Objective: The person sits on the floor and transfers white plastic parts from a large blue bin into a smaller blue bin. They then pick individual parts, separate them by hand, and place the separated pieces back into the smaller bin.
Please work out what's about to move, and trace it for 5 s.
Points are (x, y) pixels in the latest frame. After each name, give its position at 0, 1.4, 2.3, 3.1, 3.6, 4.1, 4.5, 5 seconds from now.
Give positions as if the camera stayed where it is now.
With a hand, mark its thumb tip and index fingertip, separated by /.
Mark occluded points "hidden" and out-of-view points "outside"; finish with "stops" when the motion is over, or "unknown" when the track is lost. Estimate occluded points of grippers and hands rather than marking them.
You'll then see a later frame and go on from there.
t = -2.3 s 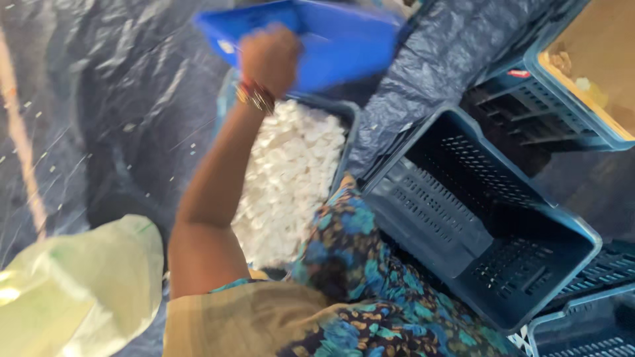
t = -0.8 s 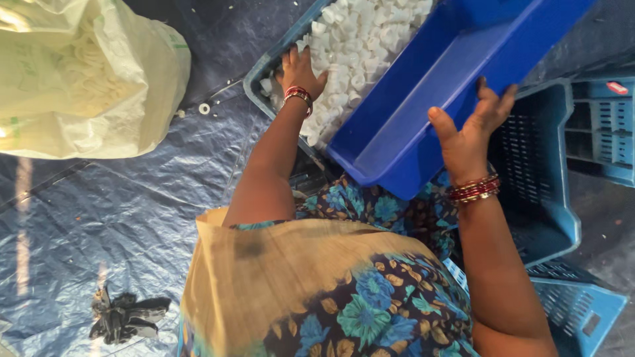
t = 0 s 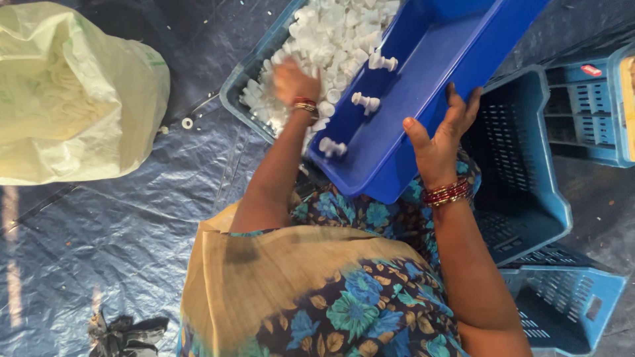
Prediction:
small blue plastic bin: (427, 79) (437, 90) (440, 90) (442, 92) (513, 130) (588, 222) (509, 195) (523, 188)
left hand: (329, 60)/(297, 50) (366, 96)/(368, 87) (341, 28)/(327, 39) (403, 135)/(414, 104) (417, 124)/(430, 108) (485, 163)/(486, 130) (430, 174)/(426, 151) (432, 140)/(437, 122)
right hand: (406, 122)/(456, 83) (433, 133)/(477, 96) (430, 137)/(477, 103) (433, 134)/(479, 107) (524, 197)/(509, 184) (565, 289)/(566, 262) (501, 239)/(511, 227) (517, 226)/(543, 235)

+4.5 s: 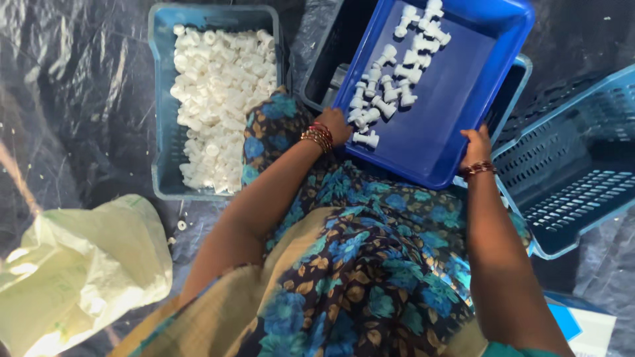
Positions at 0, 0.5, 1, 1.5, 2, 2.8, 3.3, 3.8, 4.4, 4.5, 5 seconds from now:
small blue plastic bin: (434, 84) (444, 69) (445, 81) stops
handful of white plastic parts: hidden hidden hidden hidden (237, 89) (232, 87) (262, 52) (410, 116) hidden hidden hidden
left hand: (355, 125)/(338, 111) (295, 107)/(287, 92) (202, 115)/(183, 123) (185, 105)/(186, 113) (210, 82)/(204, 89) (219, 74)/(204, 72) (251, 36)/(229, 21) (411, 85)/(394, 61) (214, 96)/(193, 109) (215, 97)/(193, 115) (222, 104)/(212, 115)
right hand: (466, 124)/(470, 106) (469, 102)/(496, 90) (256, 76)/(268, 66) (245, 53)/(266, 41) (240, 62)/(259, 53) (238, 63)/(231, 74) (292, 30)/(271, 33) (436, 107)/(427, 109) (244, 86)/(253, 69) (239, 89)/(255, 68) (243, 90)/(267, 88)

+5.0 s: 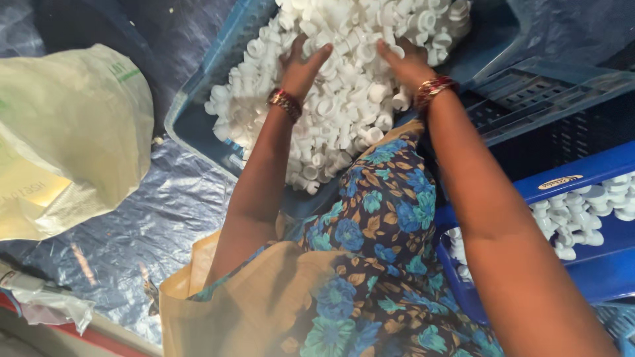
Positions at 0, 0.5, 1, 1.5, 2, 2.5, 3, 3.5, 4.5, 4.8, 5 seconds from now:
handful of white plastic parts: hidden (350, 63) (355, 50) (357, 9) (591, 239) (528, 233) hidden hidden hidden hidden hidden
handful of white plastic parts: hidden hidden hidden hidden hidden hidden hidden (346, 78) (360, 91) (365, 86) (365, 83)
left hand: (334, 41)/(303, 25) (336, 42)/(314, 32) (365, 48)/(336, 31) (362, 53)/(338, 32) (563, 251)/(559, 216) (501, 175)/(508, 129) (305, 73)/(263, 57) (323, 67)/(292, 56) (365, 72)/(350, 64) (359, 54)/(351, 51) (361, 56)/(349, 45)
right hand: (374, 38)/(393, 39) (366, 50)/(384, 39) (381, 37)/(376, 43) (387, 35)/(381, 13) (603, 272)/(596, 237) (548, 246)/(574, 237) (363, 76)/(391, 45) (367, 67)/(392, 61) (374, 60)/(359, 66) (386, 41)/(364, 41) (401, 46)/(371, 37)

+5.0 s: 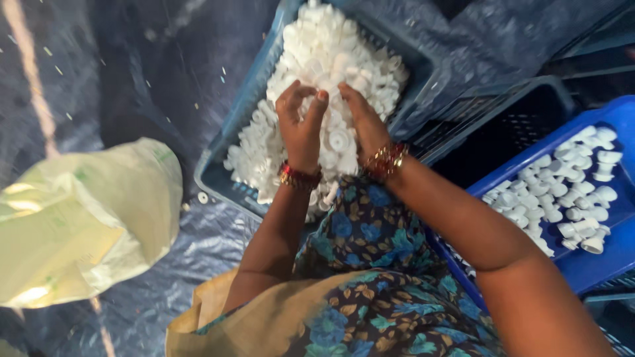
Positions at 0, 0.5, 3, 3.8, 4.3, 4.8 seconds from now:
pale woven sack of rings: (81, 226) (81, 226) outside outside outside outside
empty light blue slotted crate: (613, 317) (613, 317) (587, 356) outside stops
handful of white plastic parts: (334, 119) (530, 240) hidden hidden hidden hidden
left hand: (326, 100)/(318, 97) (564, 234)/(548, 213) outside outside outside outside
right hand: (351, 89)/(333, 90) (575, 237)/(541, 214) (519, 350)/outside outside outside (398, 348)/outside

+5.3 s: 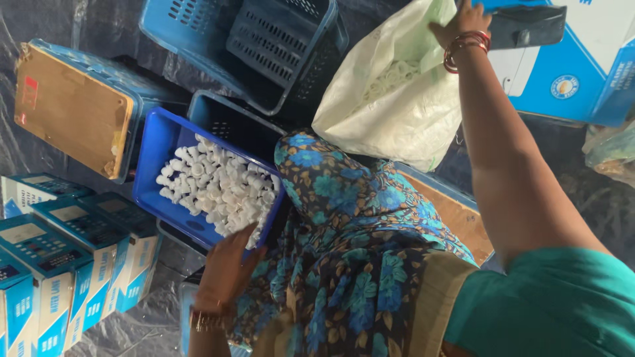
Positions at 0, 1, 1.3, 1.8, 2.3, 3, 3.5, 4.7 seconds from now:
pale woven sack of rings: (392, 87) (351, 113) (357, 112) (371, 127) (372, 101) (369, 101) (366, 106) (366, 106)
left hand: (262, 252)/(253, 224) (271, 278)/(258, 260) (274, 251)/(259, 237) (319, 254)/(311, 246) (324, 258)/(323, 257) (290, 226)/(283, 218) (304, 236)/(300, 226) (267, 181)/(260, 180)
right hand: (428, 29)/(465, 1) (422, 72)/(437, 47) (377, 110)/(381, 106) (424, 144)/(410, 137) (358, 105)/(366, 73) (320, 114)/(328, 112) (336, 94)/(327, 97) (425, 63)/(403, 67)

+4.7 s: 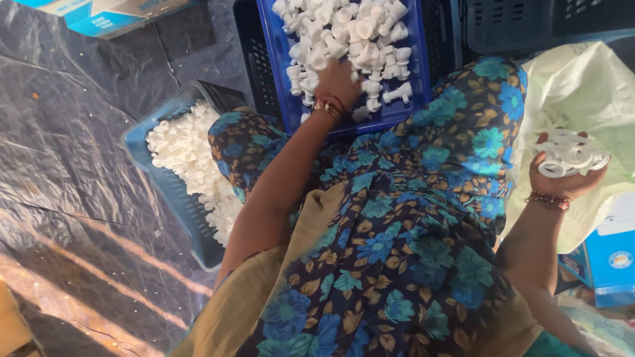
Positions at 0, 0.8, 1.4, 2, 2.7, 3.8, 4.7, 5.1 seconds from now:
small blue plastic bin: (345, 45) (345, 45) (345, 45) (351, 66) (351, 55) (330, 45) (325, 54) (322, 50)
handful of white plastic rings: (570, 154) (605, 113) (373, 97) (360, 113) stops
left hand: (367, 86)/(356, 75) (353, 109)/(345, 105) (347, 114)/(332, 93) (309, 86)/(289, 66) (300, 104)/(288, 98) (284, 118)/(261, 110) (284, 127)/(258, 113) (283, 127)/(253, 115)
right hand: (610, 155)/(584, 136) outside/(625, 88) (370, 73)/(363, 82) (421, 63)/(442, 34) (425, 73)/(443, 58) (480, 96)/(468, 96) (483, 97)/(462, 91) (494, 97)/(475, 87)

